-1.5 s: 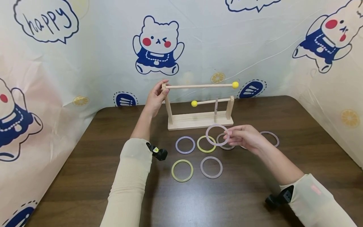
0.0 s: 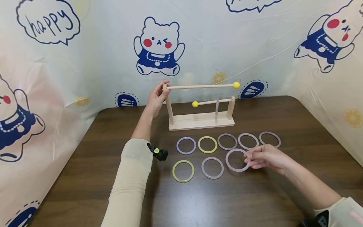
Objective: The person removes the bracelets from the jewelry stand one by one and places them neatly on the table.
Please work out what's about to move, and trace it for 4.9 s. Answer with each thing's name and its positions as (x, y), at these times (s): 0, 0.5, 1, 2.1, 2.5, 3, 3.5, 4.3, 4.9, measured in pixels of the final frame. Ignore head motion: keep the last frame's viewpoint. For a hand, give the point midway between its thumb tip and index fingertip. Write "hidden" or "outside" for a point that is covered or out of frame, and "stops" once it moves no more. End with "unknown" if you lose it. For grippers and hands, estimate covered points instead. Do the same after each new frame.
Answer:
mottled mauve bracelet: (217, 107) (217, 107) (217, 107) (217, 107) (217, 107) (217, 107) (217, 107) (212, 106) (205, 105)
right hand: (241, 157) (242, 159) (243, 163) (228, 139) (223, 129) (215, 112) (211, 107) (209, 106) (203, 105)

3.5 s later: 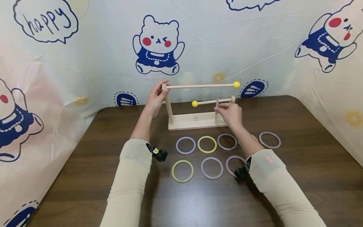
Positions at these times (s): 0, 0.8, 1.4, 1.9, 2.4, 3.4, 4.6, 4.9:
mottled mauve bracelet: (217, 107) (212, 106) (204, 105) (197, 106) (198, 108) (211, 113) (236, 138) (243, 141)
right hand: (211, 107) (208, 106) (203, 105) (197, 106) (199, 107) (215, 113) (240, 137) (247, 140)

